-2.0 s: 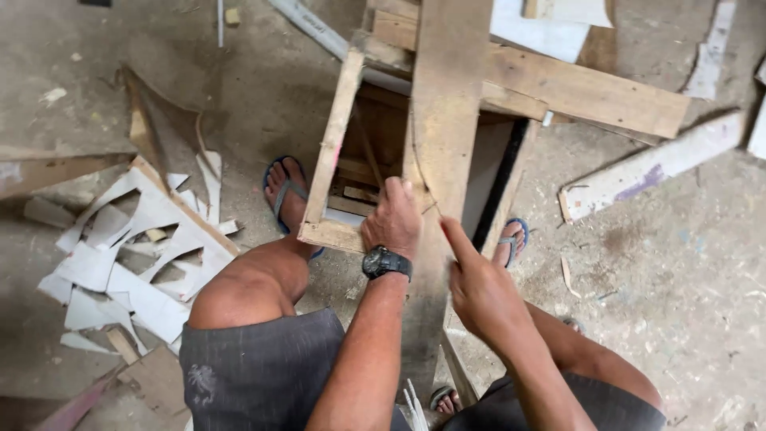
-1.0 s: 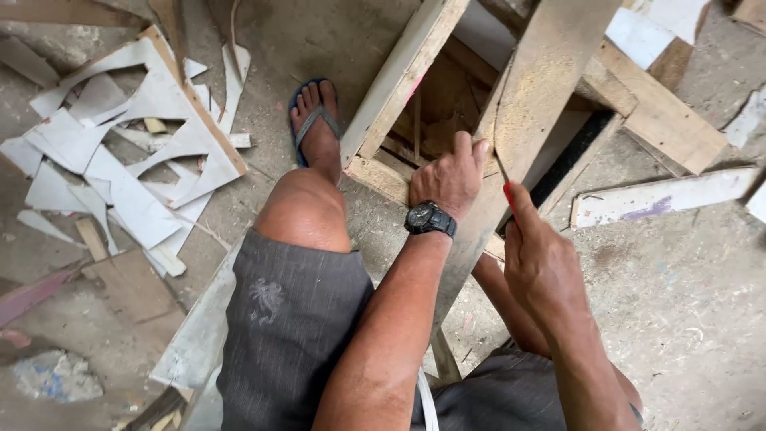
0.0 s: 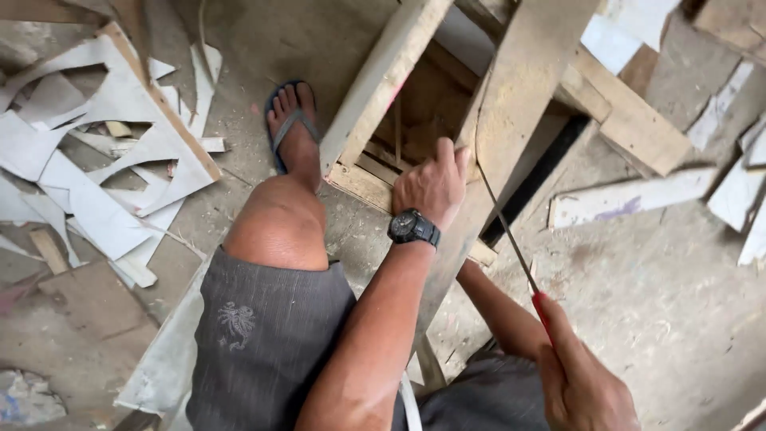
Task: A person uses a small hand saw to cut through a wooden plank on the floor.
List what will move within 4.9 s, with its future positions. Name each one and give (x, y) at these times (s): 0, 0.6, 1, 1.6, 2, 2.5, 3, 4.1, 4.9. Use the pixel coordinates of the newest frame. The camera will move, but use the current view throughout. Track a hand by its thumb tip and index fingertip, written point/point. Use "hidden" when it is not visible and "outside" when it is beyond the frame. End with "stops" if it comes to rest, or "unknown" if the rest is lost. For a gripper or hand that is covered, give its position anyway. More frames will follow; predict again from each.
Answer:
small hand saw with red handle: (527, 275) (479, 176) (486, 195) (494, 204) (536, 289) (482, 179) (501, 222) (478, 174) (477, 170)
right hand: (545, 357)/(545, 302) (485, 221)/(477, 169) (499, 234)/(494, 193) (505, 243)/(500, 203) (549, 372)/(558, 317) (486, 224)/(480, 175) (512, 266)/(505, 221) (484, 215)/(477, 167) (482, 212)/(475, 162)

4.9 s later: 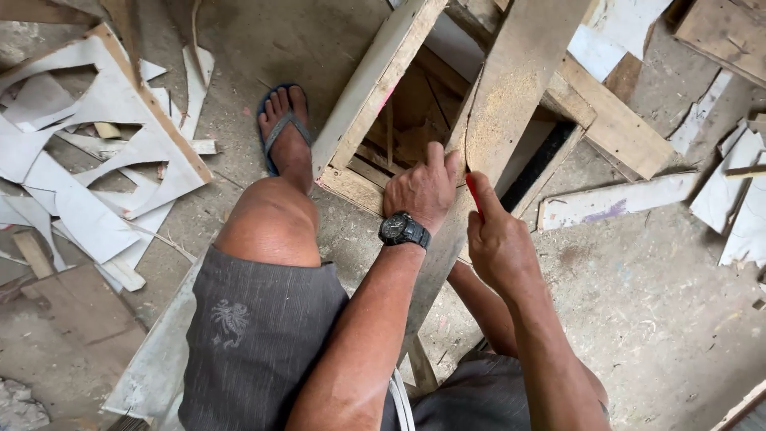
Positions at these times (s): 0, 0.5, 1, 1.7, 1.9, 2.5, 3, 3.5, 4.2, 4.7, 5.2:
small hand saw with red handle: (469, 177) (498, 246) (489, 222) (469, 181) (471, 182) (475, 183) (483, 185) (512, 215) (542, 264) (481, 169) (546, 262)
left hand: (459, 157)/(438, 162) (455, 153)/(435, 164) (455, 153)/(437, 163) (458, 154)/(436, 159) (460, 154)/(437, 158) (461, 156)/(439, 151) (458, 187)/(438, 175) (460, 182)/(447, 178) (457, 187)/(442, 177) (456, 182)/(444, 173) (462, 181)/(445, 177)
right hand: (474, 218)/(468, 169) (506, 302)/(502, 260) (497, 277)/(498, 226) (478, 220)/(472, 173) (479, 225)/(473, 177) (479, 226)/(480, 182) (488, 222)/(483, 179) (532, 261)/(524, 220) (568, 349)/(565, 286) (486, 187)/(471, 167) (581, 339)/(576, 281)

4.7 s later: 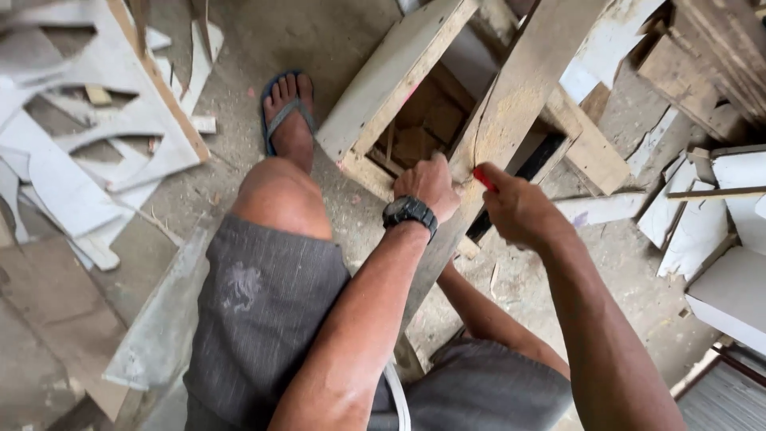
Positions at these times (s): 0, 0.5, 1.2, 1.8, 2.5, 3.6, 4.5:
small hand saw with red handle: (480, 175) (538, 263) (482, 184) (492, 201) (499, 191) (486, 180) (476, 172)
pointed wooden offcut: hidden hidden hidden hidden (466, 144) (455, 147) (411, 72)
left hand: (452, 185)/(438, 176) (455, 185)/(439, 180) (454, 187)/(440, 179) (455, 191)/(441, 182) (466, 185)/(449, 175) (465, 190)/(447, 173) (424, 92)/(399, 82)
right hand: (484, 192)/(468, 172) (568, 333)/(562, 281) (488, 215)/(478, 179) (506, 241)/(495, 201) (522, 219)/(509, 190) (504, 204)/(486, 179) (502, 206)/(491, 185)

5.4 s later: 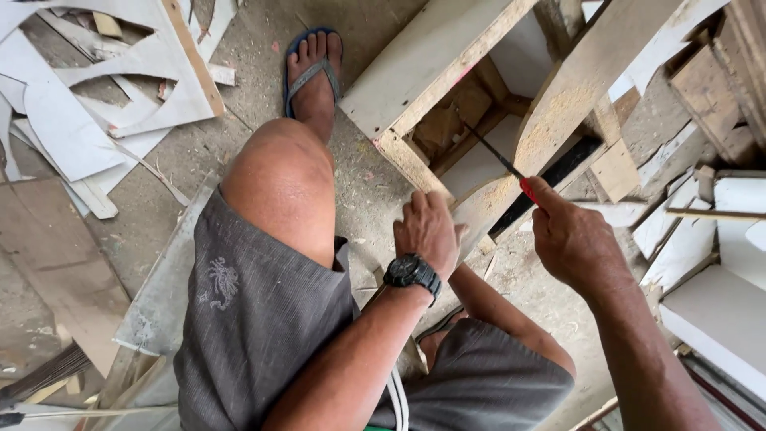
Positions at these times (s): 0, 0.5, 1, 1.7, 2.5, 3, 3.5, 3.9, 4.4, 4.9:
small hand saw with red handle: (512, 170) (515, 158) (518, 159) (530, 158) (519, 165) outside (638, 338) (560, 298) (533, 267) (511, 285)
long wooden plank: (521, 171) (526, 161) (528, 162) (534, 154) (491, 141) (580, 166) (726, 235) (519, 209) (512, 195) (517, 196)
left hand: (464, 222)/(441, 209) (464, 223)/(443, 231) (452, 225)/(428, 223) (483, 192)/(478, 183) (464, 180)/(445, 181) (534, 213)/(495, 177) (707, 200)/(759, 192) (482, 178)/(494, 172) (460, 166)/(460, 152) (471, 166)/(467, 155)
right hand: (543, 205)/(529, 179) (545, 198)/(531, 169) (537, 208)/(527, 169) (547, 217)/(542, 173) (521, 226)/(512, 173) outside/(678, 416) unknown

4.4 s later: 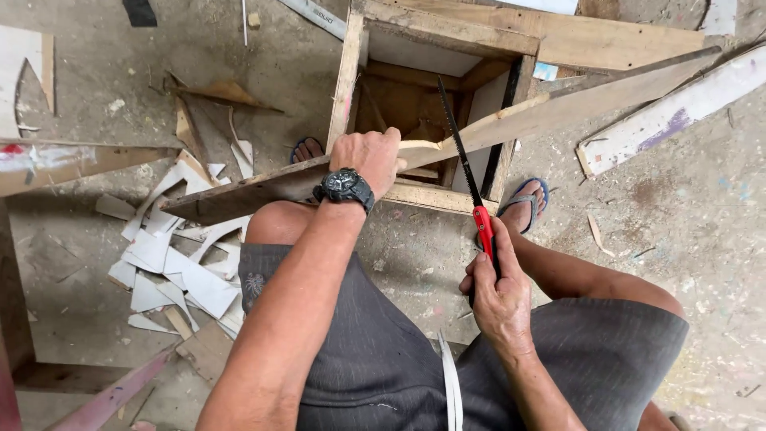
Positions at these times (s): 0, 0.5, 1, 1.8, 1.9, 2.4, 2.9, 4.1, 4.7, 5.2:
small hand saw with red handle: (473, 189) (471, 215) (450, 164) (461, 199) (461, 201) (456, 195) (454, 184) (447, 181) (451, 216) (467, 220)
long wooden plank: (437, 151) (435, 149) (432, 144) (424, 145) (425, 148) (424, 151) (431, 157) (421, 144) (421, 155) (420, 151)
right hand: (482, 255)/(492, 218) (480, 283)/(489, 245) (457, 221)/(466, 187) (472, 264)/(482, 224) (468, 260)/(477, 221) (468, 259)/(477, 214) (454, 236)/(468, 202) (449, 237)/(465, 201) (467, 277)/(465, 223) (494, 283)/(490, 235)

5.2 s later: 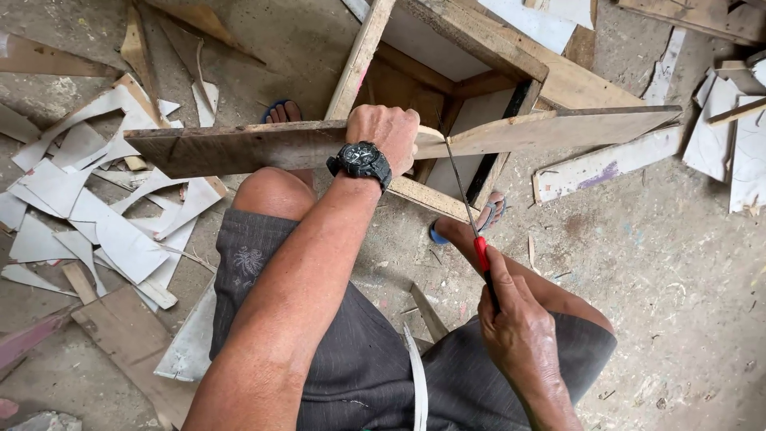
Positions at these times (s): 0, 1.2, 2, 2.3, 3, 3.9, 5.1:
small hand saw with red handle: (473, 223) (454, 175) (473, 216) (473, 182) (465, 208) (618, 306) (604, 271)
long wooden plank: (427, 145) (422, 153) (420, 148) (426, 145) (420, 143) (423, 139) outside
left hand: (406, 140)/(394, 133) (397, 146)/(393, 138) (398, 143)/(394, 137) (396, 146)/(393, 139) (399, 143)/(390, 134) (414, 130)/(388, 122) outside
right hand: (488, 287)/(496, 240) (461, 221)/(461, 181) (488, 272)/(488, 227) (477, 218)/(474, 187) (468, 270)/(483, 227) (585, 344)/(628, 321) (560, 308)/(587, 293)

